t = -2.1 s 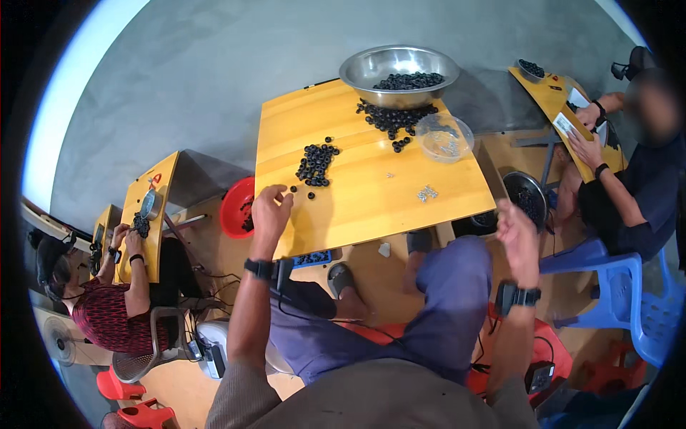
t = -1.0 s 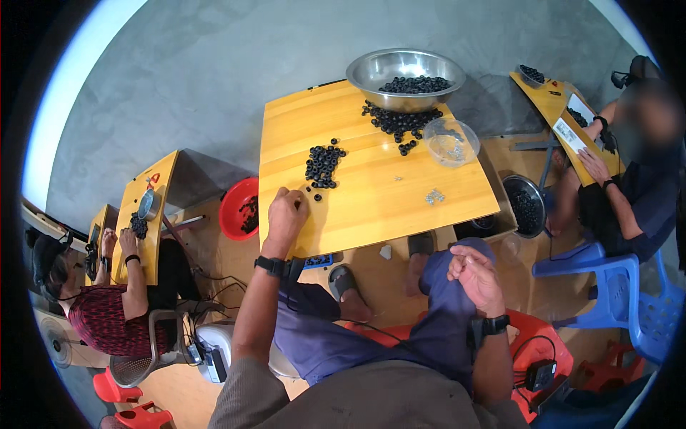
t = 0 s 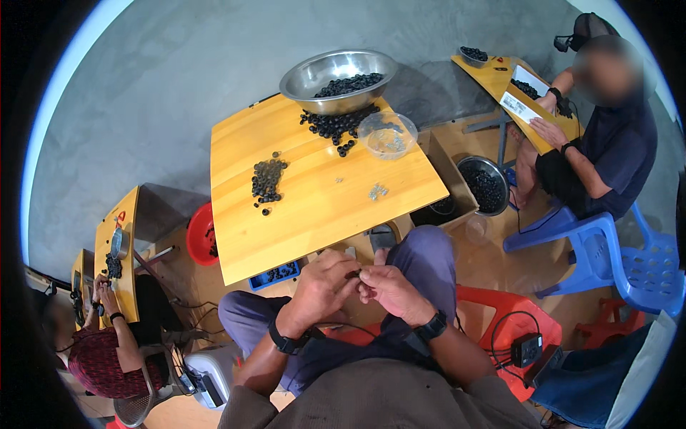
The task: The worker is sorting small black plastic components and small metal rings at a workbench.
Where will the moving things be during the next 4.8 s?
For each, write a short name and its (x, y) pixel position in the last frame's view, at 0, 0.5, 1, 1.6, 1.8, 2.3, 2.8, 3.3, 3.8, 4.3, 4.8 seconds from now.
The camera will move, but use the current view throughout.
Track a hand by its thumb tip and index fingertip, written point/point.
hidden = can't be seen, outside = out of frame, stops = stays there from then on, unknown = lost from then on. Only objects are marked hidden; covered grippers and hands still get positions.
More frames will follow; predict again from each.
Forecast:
clear plastic bowl: (387, 135) (387, 135) (383, 139) (370, 141) (368, 140) (363, 141) (316, 145) (308, 155) (313, 154) (308, 156) (302, 153)
small black plastic component: (355, 273) (400, 232) (412, 237) stops
bunch of small metal rings: (390, 142) (390, 142) hidden hidden hidden (362, 155) (322, 153) (312, 157) (325, 177) stops
left hand: (354, 282)/(357, 267) (379, 164)/(375, 151) (392, 157)/(395, 148) (373, 157)/(373, 147) (372, 156)/(373, 148) (340, 148)/(328, 157) (289, 153)/(290, 160) (280, 170)/(278, 166) (285, 170)/(281, 160) (279, 166)/(275, 153) (278, 162)/(270, 150)
right hand: (363, 273)/(354, 280) (402, 234)/(390, 244) (418, 236)/(403, 242) (411, 237)/(396, 243) stops

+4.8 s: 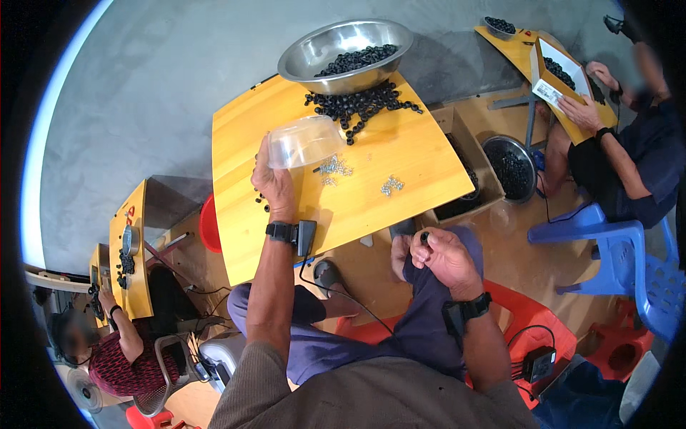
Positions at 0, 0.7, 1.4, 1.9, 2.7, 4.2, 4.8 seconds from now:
clear plastic bowl: (304, 142) (270, 124) (407, 134) (415, 135) stops
small black plastic component: (424, 237) (422, 236) (426, 235) (429, 231) (422, 239) (396, 259) (400, 258)
left hand: (279, 151)/(270, 137) (257, 143)/(260, 136) (375, 146)/(373, 141) (358, 147)/(354, 146) (396, 222)/(395, 219) (279, 228)/(276, 224) (266, 218)/(266, 213)
right hand: (433, 237)/(417, 246) (431, 235)/(414, 245) (433, 234)/(419, 244) (435, 234)/(421, 241) (429, 242)/(410, 248) (403, 259)/(393, 266) (408, 257)/(397, 266)

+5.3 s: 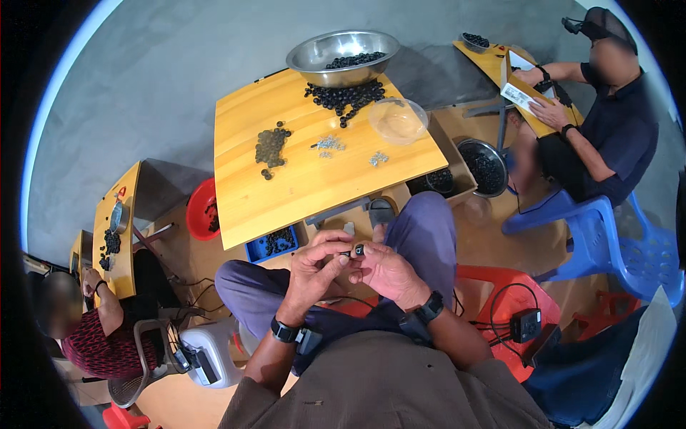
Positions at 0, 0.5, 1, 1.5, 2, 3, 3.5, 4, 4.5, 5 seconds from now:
left hand: (347, 261)/(350, 249) (345, 267)/(345, 258) (349, 266)/(352, 255) (356, 269)/(353, 256) (360, 271)/(358, 259) (367, 256)/(363, 267) (373, 255)/(373, 262) (345, 248)/(344, 249) (264, 191)/(262, 184) (268, 193)/(266, 187)
right hand: (367, 250)/(355, 250) (372, 253)/(360, 256) (369, 259)/(355, 259) (369, 256)/(353, 260) (364, 263)/(352, 273) (358, 273)/(357, 282) (362, 269)/(362, 279) (458, 195)/(451, 192) (454, 155)/(452, 160) (422, 206)/(413, 202)

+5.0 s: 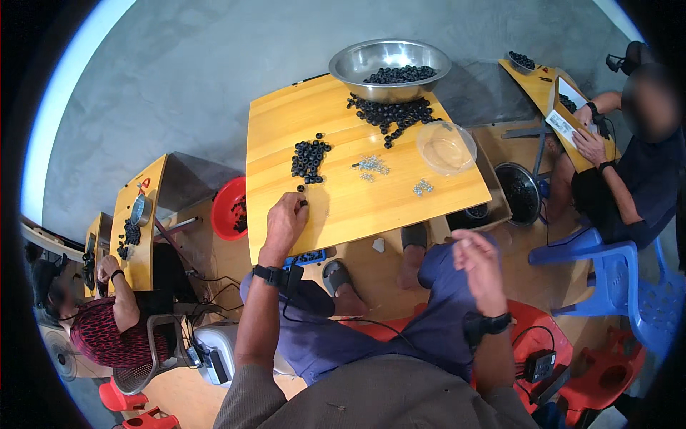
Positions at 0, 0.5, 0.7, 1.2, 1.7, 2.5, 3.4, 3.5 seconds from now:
small black plastic component: (303, 203) (309, 205) (307, 204) (347, 263) (366, 293) (379, 291) (452, 250) (451, 250)
left hand: (302, 209)/(301, 203) (300, 222)/(290, 206) (310, 217)/(303, 202) (347, 272)/(346, 260) (372, 302)/(373, 288) (380, 302)/(382, 287) (307, 188)/(308, 182) (306, 189)/(307, 183)
right hand: (462, 243)/(453, 237) (361, 274)/(353, 274) (372, 278)/(363, 281) (367, 276)/(357, 280) (376, 289)/(365, 289) (386, 287)/(377, 291) (457, 249)/(447, 261) (457, 249)/(447, 261)

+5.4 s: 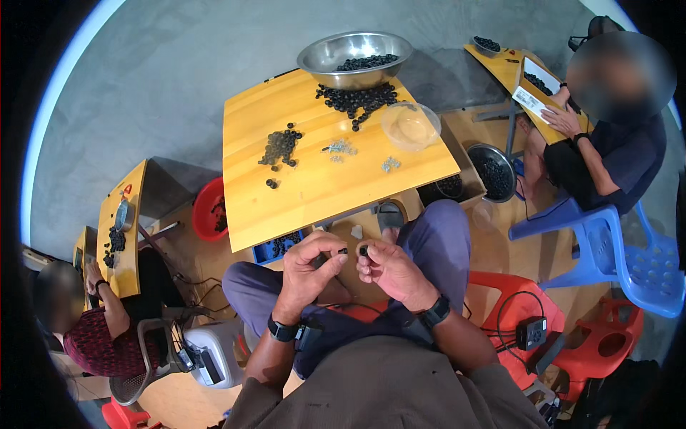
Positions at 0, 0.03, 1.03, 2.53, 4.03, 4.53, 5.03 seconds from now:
small black plastic component: (363, 251) (363, 251) (405, 239) (357, 241) (368, 256) (382, 257) (384, 257)
small black plastic cap: (343, 251) (343, 251) hidden hidden hidden hidden (372, 261)
left hand: (344, 260)/(340, 252) (342, 258)/(340, 251) (301, 198)/(295, 197) (347, 246)/(350, 240) (359, 262)/(359, 253) (372, 268)/(375, 257) (369, 269)/(372, 261)
right hand: (371, 250)/(357, 255) (372, 250)/(358, 256) (410, 239)/(400, 245) (361, 239)/(354, 245) (376, 256)/(363, 258) (391, 258)/(375, 258) (392, 258)/(376, 258)

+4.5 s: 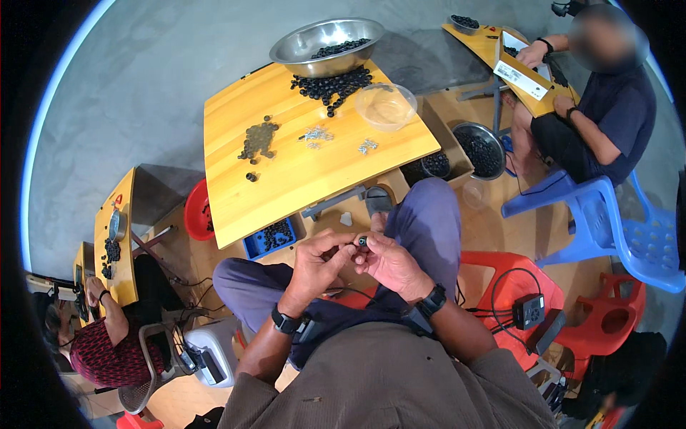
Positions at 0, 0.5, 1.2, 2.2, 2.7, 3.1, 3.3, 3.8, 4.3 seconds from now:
left hand: (353, 252)/(354, 240) (350, 253)/(352, 245) (351, 250)/(352, 242) (360, 256)/(360, 247) (361, 242)/(358, 256) (365, 245)/(366, 256) (365, 246)/(367, 257) (364, 247)/(363, 259) (374, 245)/(376, 256)
right hand: (372, 240)/(355, 242) (372, 241)/(356, 242) (367, 243)/(353, 247) (364, 249)/(355, 252) (352, 262)/(350, 268) (354, 261)/(357, 271) (355, 264)/(358, 275) (354, 267)/(357, 277) (362, 259)/(363, 272)

